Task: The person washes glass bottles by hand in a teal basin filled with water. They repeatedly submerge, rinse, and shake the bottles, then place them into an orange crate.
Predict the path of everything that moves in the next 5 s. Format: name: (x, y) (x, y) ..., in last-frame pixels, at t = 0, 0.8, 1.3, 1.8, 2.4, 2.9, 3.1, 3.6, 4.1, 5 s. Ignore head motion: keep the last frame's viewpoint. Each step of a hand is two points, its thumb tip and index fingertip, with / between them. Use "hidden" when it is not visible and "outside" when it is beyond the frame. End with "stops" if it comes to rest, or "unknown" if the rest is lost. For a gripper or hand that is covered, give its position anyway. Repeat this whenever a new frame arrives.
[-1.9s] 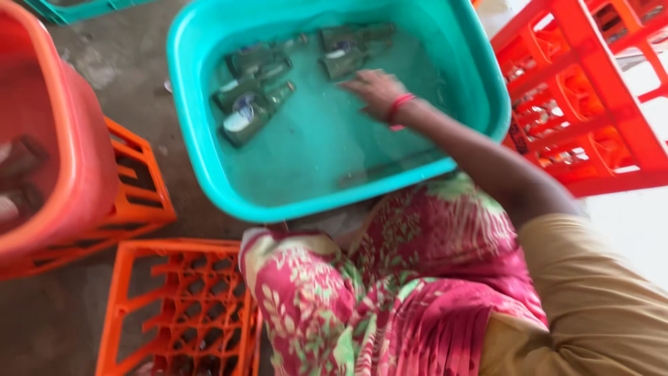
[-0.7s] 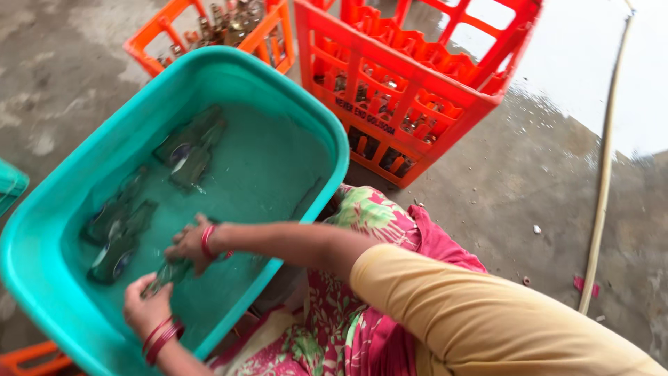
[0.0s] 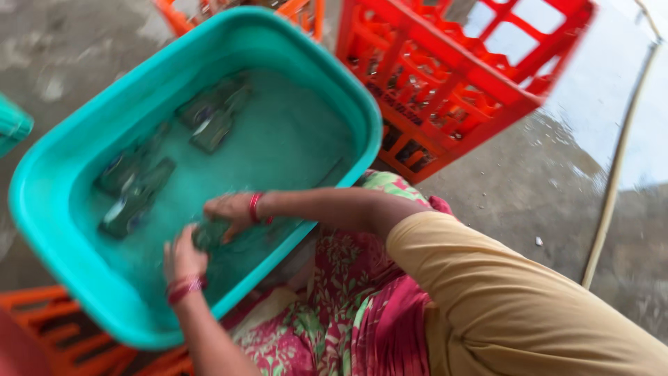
clear glass soda bottle with blue and white label: (212, 232) (218, 246) (220, 248) (236, 243) (222, 237) (216, 221) (144, 212) (233, 143) (378, 132) (371, 145)
left hand: (204, 243)/(197, 218) (247, 253)/(216, 234) (246, 252)/(222, 242) (253, 243)/(239, 241) (227, 227)/(219, 216) (184, 208)/(169, 196) (100, 227)/(77, 215) (138, 194)/(125, 181) (210, 173)/(204, 161) (237, 183)/(231, 170)
right hand: (214, 254)/(187, 221) (222, 240)/(196, 234) (226, 240)/(193, 244) (246, 221)/(224, 225) (246, 237)/(222, 216) (229, 218)/(224, 199) (169, 193)/(143, 157) (245, 131)/(214, 97) (370, 130)/(341, 101) (371, 133)/(341, 102)

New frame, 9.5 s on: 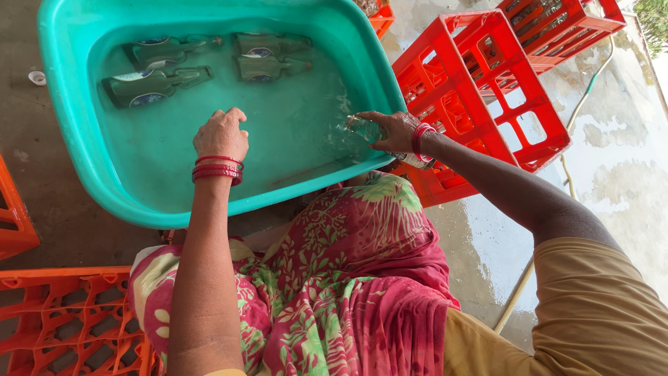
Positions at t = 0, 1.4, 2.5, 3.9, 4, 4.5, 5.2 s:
clear glass soda bottle with blue and white label: (389, 140) (334, 84) (386, 140) (387, 140) (387, 140) (386, 140) (312, 115)
left hand: (244, 133)/(240, 119) (354, 140)/(315, 91) (277, 114)/(276, 94) (286, 115)/(285, 97) (286, 116)/(285, 97) (285, 114)/(285, 96) (224, 82)/(219, 59)
right hand: (374, 148)/(359, 113) (319, 74)/(336, 38) (364, 144)/(355, 118) (364, 145)/(355, 119) (365, 144)/(355, 119) (364, 146)/(354, 122) (305, 126)/(277, 95)

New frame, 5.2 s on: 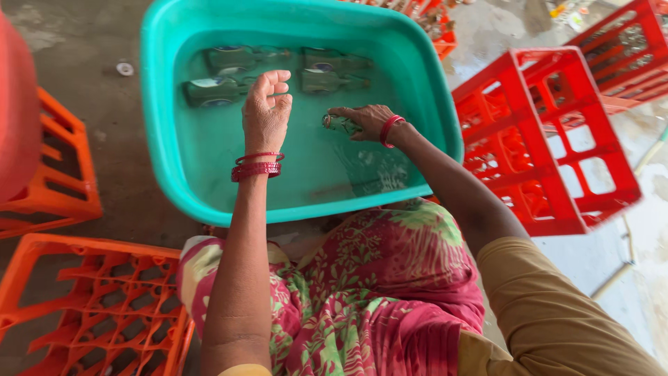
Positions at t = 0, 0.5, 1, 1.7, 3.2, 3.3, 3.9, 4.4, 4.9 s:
clear glass soda bottle with blue and white label: (360, 132) (341, 132) (349, 138) (348, 136) (344, 136) (343, 138) (344, 138) (275, 64) (397, 85)
left hand: (286, 95)/(285, 75) (251, 85)/(248, 67) (258, 87)/(256, 70) (264, 89)/(263, 73) (264, 90)/(265, 73) (265, 91)/(265, 73) (265, 91)/(266, 73) (248, 79)/(246, 61) (273, 79)/(273, 62)
right hand: (352, 141)/(329, 109) (336, 140)/(322, 122) (342, 139)/(327, 126) (341, 142)/(323, 125) (342, 145)/(322, 128) (341, 146)/(321, 128) (335, 140)/(322, 128) (255, 58)/(263, 16) (387, 92)/(379, 54)

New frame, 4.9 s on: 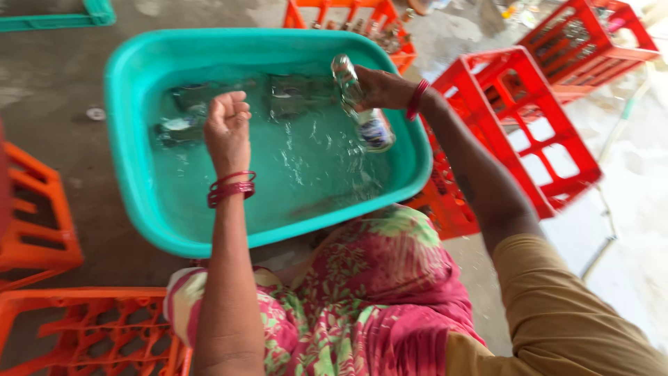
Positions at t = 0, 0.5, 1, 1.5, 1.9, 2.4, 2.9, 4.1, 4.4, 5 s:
clear glass soda bottle with blue and white label: (362, 103) (417, 163) (415, 165) (415, 166) (416, 167) (416, 167) (417, 167) (406, 85) (368, 88) (366, 81)
left hand: (243, 113)/(241, 98) (243, 119)/(245, 103) (247, 119)/(248, 104) (251, 117)/(252, 103) (254, 118)/(255, 102) (255, 116)/(256, 101) (256, 116)/(257, 101) (332, 132)/(323, 107) (338, 131)/(327, 89) (352, 148)/(342, 99)
right hand: (354, 111)/(341, 77) (407, 170)/(386, 146) (406, 171)/(386, 147) (407, 172)/(385, 150) (408, 173)/(385, 150) (409, 174)/(386, 152) (411, 175)/(385, 153) (377, 101)/(346, 103) (356, 100)/(340, 45) (385, 78)/(397, 6)

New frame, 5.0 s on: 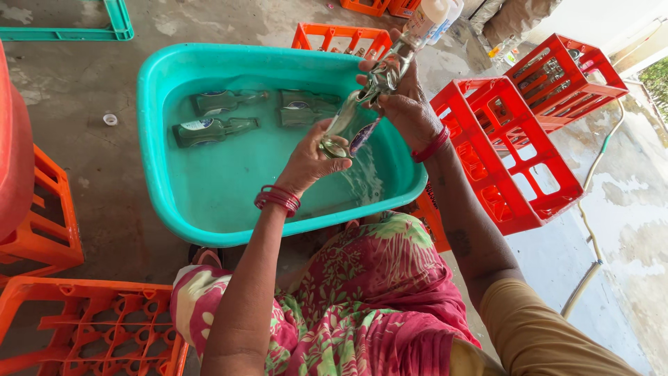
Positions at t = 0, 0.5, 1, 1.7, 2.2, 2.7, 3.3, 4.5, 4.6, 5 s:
clear glass soda bottle with blue and white label: (365, 102) (362, 108) (371, 117) (363, 115) (326, 174) (326, 195) (325, 196) (328, 196) (327, 196) (311, 183)
left hand: (352, 163)/(342, 118) (346, 159)/(326, 117) (359, 173)/(354, 129) (350, 169)/(331, 120) (250, 167)/(234, 146) (243, 192)/(232, 183) (250, 185)/(243, 169) (256, 188)/(248, 172) (257, 189)/(250, 173) (263, 186)/(256, 170)
right hand: (384, 100)/(394, 39) (398, 75)/(389, 68) (407, 80)/(390, 65) (372, 96)/(375, 84) (317, 183)/(306, 152) (325, 199)/(306, 186) (326, 200)/(303, 187) (327, 204)/(304, 190) (324, 206)/(303, 187) (299, 195)/(295, 175)

